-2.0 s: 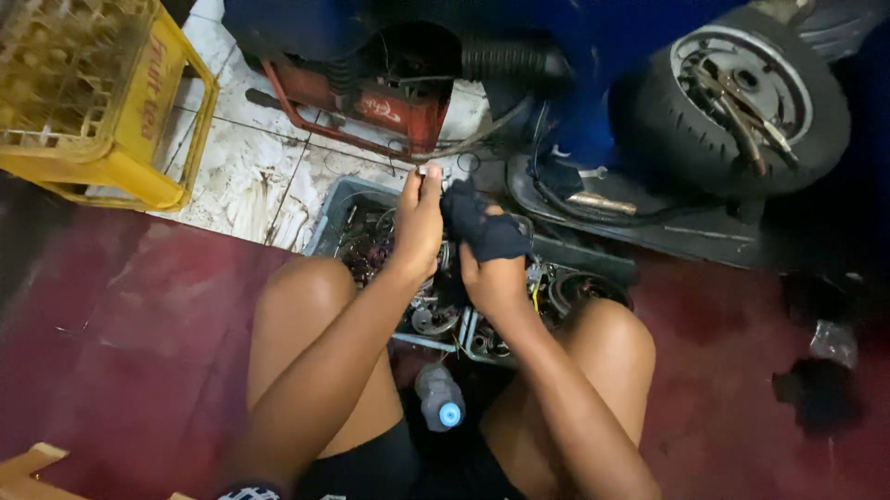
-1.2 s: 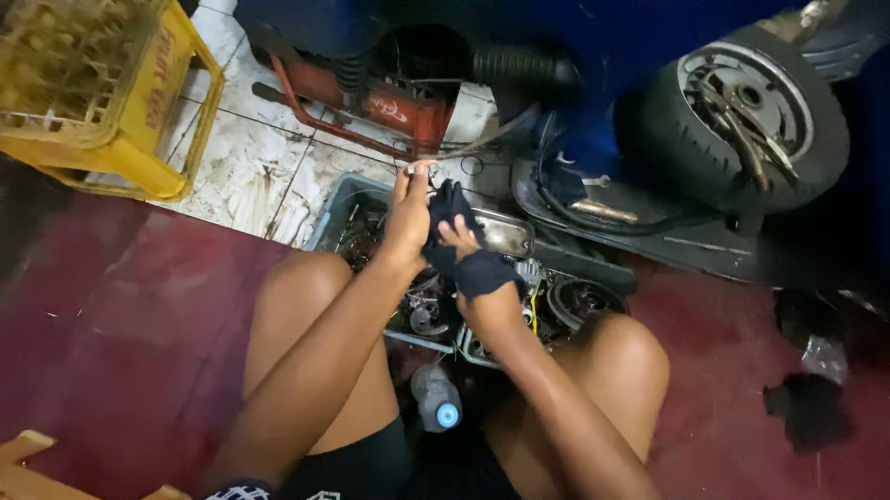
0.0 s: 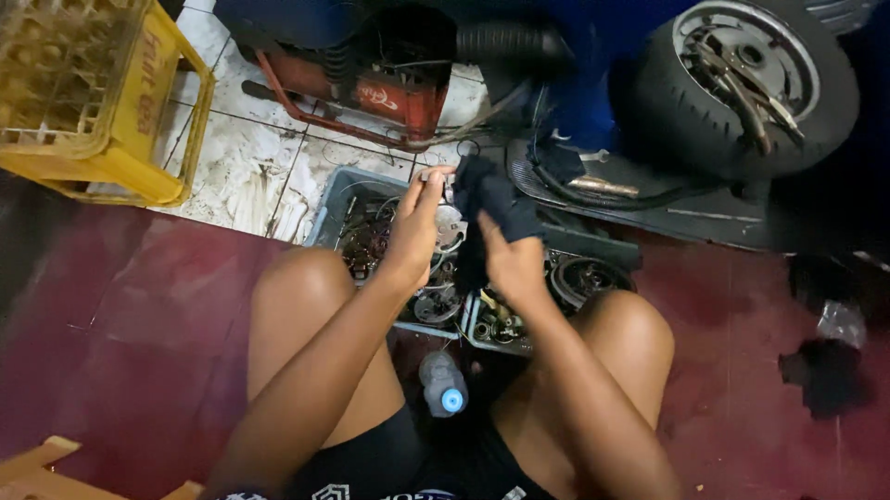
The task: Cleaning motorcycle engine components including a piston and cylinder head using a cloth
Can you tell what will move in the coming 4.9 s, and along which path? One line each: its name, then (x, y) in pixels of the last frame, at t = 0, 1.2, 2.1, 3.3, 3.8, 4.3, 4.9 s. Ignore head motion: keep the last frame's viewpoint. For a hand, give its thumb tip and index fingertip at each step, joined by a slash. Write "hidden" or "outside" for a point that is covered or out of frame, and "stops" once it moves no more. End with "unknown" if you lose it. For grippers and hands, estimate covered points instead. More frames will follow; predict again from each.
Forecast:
grey metal engine part with spring: (446, 226) (441, 208) (483, 237) (509, 210) (442, 207) (444, 199) (445, 190)
dark navy cloth: (489, 211) (495, 232) (478, 284) (554, 178) (525, 209) (476, 224) (481, 234)
left hand: (435, 171)/(452, 164) (420, 160)/(457, 173) (467, 188)/(487, 215) (471, 229)/(473, 228) (412, 177)/(441, 185) (426, 172)/(450, 173) (420, 165)/(440, 177)
right hand: (489, 215)/(483, 187) (514, 183)/(517, 175) (516, 181)/(502, 206) (559, 181)/(537, 176) (595, 178)/(564, 171) (456, 223)/(461, 192) (452, 250)/(463, 226)

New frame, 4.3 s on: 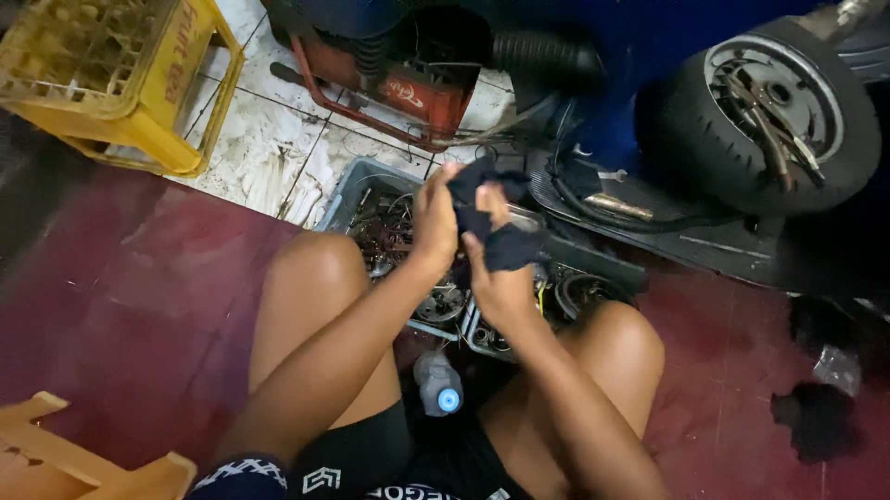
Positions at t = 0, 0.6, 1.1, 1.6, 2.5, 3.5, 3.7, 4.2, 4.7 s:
grey metal engine part with spring: (461, 195) (463, 186) (470, 205) (443, 200) (457, 201) (451, 231) stops
dark navy cloth: (494, 222) (493, 234) (530, 227) (469, 260) (533, 216) (524, 245) (523, 248) (514, 248) (513, 245)
left hand: (448, 166)/(470, 170) (441, 158)/(459, 173) (457, 160)/(479, 180) (418, 158)/(457, 158) (440, 154)/(471, 149) (477, 187)/(495, 204) (477, 188)/(491, 205) (474, 169)/(494, 195) (472, 168)/(491, 190)
right hand: (474, 218)/(481, 189) (464, 246)/(477, 224) (523, 207)/(521, 210) (449, 253)/(449, 233) (539, 190)/(544, 185) (482, 260)/(477, 227) (488, 260)/(482, 236) (486, 254)/(485, 222) (481, 253)/(484, 221)

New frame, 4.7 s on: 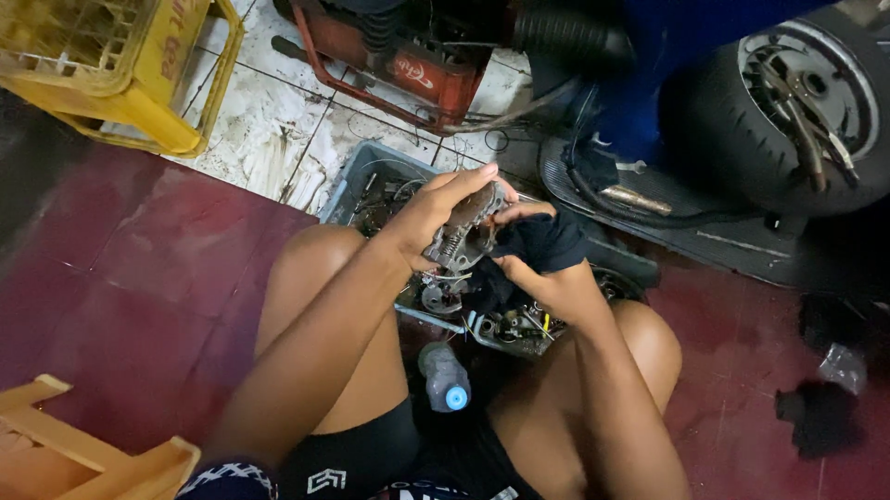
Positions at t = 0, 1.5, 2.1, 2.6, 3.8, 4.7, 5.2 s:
grey metal engine part with spring: (467, 229) (473, 228) (474, 229) (466, 214) (519, 213) (463, 207) (464, 237)
dark navy cloth: (533, 250) (538, 245) (532, 246) (545, 239) (521, 262) (542, 223) (505, 233)
left hand: (493, 168)/(511, 191) (502, 179)/(498, 201) (504, 180)/(502, 203) (458, 142)/(490, 182) (540, 203)/(533, 174) (434, 166)/(478, 196) (462, 176)/(481, 207)
right hand: (498, 257)/(503, 224) (503, 245)/(498, 223) (501, 248)/(501, 246) (536, 212)/(523, 198) (573, 190)/(529, 203) (612, 182)/(584, 191) (480, 222)/(469, 195)

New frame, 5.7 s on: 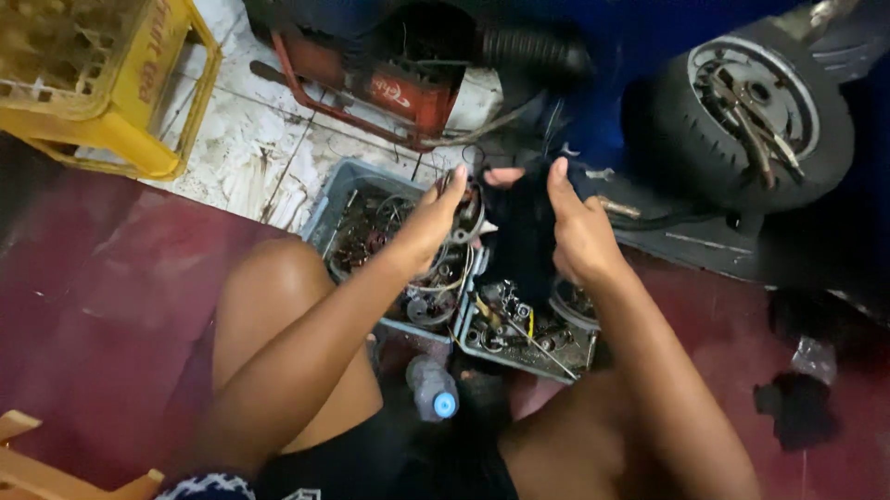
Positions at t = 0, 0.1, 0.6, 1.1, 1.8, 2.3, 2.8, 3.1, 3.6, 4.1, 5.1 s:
grey metal engine part with spring: (466, 212) (470, 213) (474, 207) (491, 236) (467, 185) (468, 211) (468, 231) (480, 233) (460, 216) (466, 223) (467, 223)
dark navy cloth: (523, 225) (534, 218) (537, 227) (517, 272) (537, 237) (508, 221) (494, 230) (509, 227) (499, 219) (531, 191) (516, 234)
left hand: (470, 168)/(460, 186) (461, 174)/(463, 192) (455, 167)/(487, 180) (476, 191)/(496, 199) (431, 118)/(469, 131) (462, 169)/(475, 176) (466, 184)/(466, 189) (472, 189)/(482, 189) (449, 168)/(477, 178) (449, 182)/(483, 220) (433, 168)/(491, 175)
right hand: (559, 157)/(502, 163) (588, 153)/(507, 161) (591, 163)/(514, 161) (559, 178)/(514, 195) (532, 205)/(524, 206) (491, 230)/(485, 247) (509, 196)/(502, 229) (523, 192)/(518, 222) (499, 213)/(498, 239) (506, 209)/(506, 219) (539, 212)/(522, 232)

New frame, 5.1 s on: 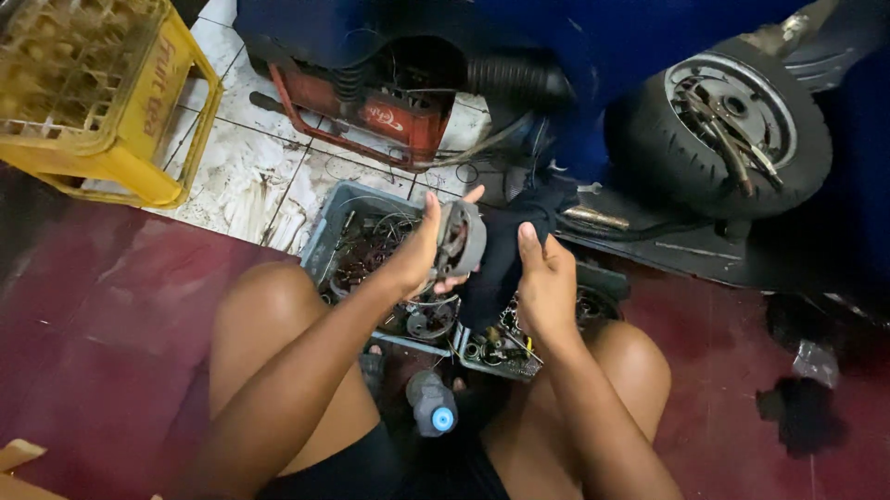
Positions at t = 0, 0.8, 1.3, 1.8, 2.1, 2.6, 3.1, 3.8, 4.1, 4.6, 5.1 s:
grey metal engine part with spring: (458, 242) (461, 250) (460, 246) (462, 230) (463, 220) (470, 225) (473, 243) hidden hidden hidden hidden
dark navy cloth: (505, 250) (493, 271) (516, 252) (486, 252) (487, 242) (492, 257) (522, 242) (487, 240) (494, 246) (502, 242) (489, 252)
left hand: (422, 191)/(479, 194) (457, 203)/(492, 211) (443, 199)/(484, 218) (460, 208)/(480, 210) (458, 205)/(477, 211) (467, 210)/(480, 210) (463, 207)/(473, 213) (452, 185)/(453, 187) (459, 195)/(464, 200) (471, 210)/(470, 211) (461, 201)/(466, 207)
right hand: (526, 228)/(510, 247) (506, 238)/(489, 248) (540, 217)/(521, 220) (502, 229)/(484, 238) (489, 247)/(481, 258) (497, 232)/(493, 248) (549, 212)/(531, 213) (499, 234)/(487, 251) (496, 236)/(483, 249) (523, 215)/(510, 220) (491, 239)/(482, 254)

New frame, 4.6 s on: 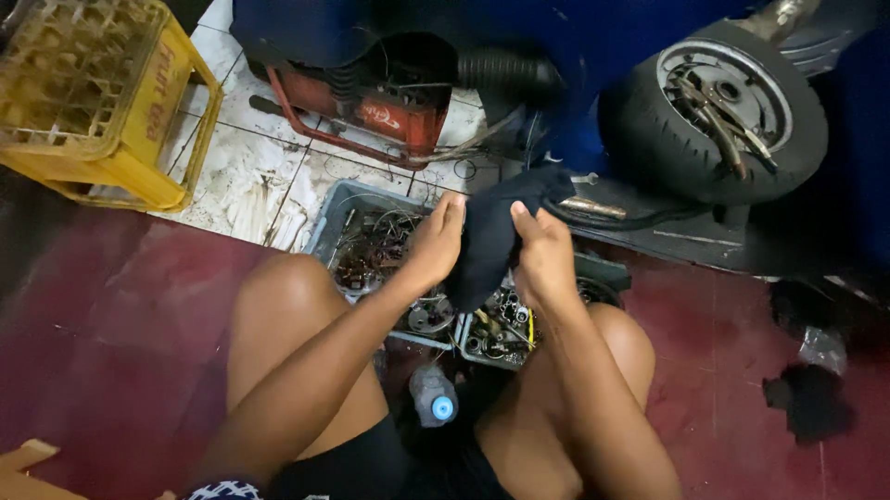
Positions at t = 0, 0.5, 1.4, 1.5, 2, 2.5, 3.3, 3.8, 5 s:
grey metal engine part with spring: hidden hidden (459, 257) (456, 258) (461, 244) (457, 255) (462, 244) (438, 266) (445, 218)
dark navy cloth: (495, 231) (484, 242) (512, 203) (496, 197) (502, 240) (493, 233) (482, 214) (477, 228) (469, 259)
left hand: (464, 200)/(464, 202) (454, 192)/(460, 199) (459, 197)/(462, 211) (455, 198)/(463, 217) (460, 199)/(466, 211) (465, 197)/(463, 206) (476, 200)/(469, 201) (444, 195)/(442, 207) (435, 172)/(445, 183)
right hand: (516, 204)/(502, 209) (485, 229)/(476, 243) (487, 224)/(498, 214) (483, 236)/(485, 227) (504, 222)/(508, 209) (498, 255)/(483, 219) (509, 208)/(504, 208) (462, 255)/(469, 238) (474, 218)/(480, 232)

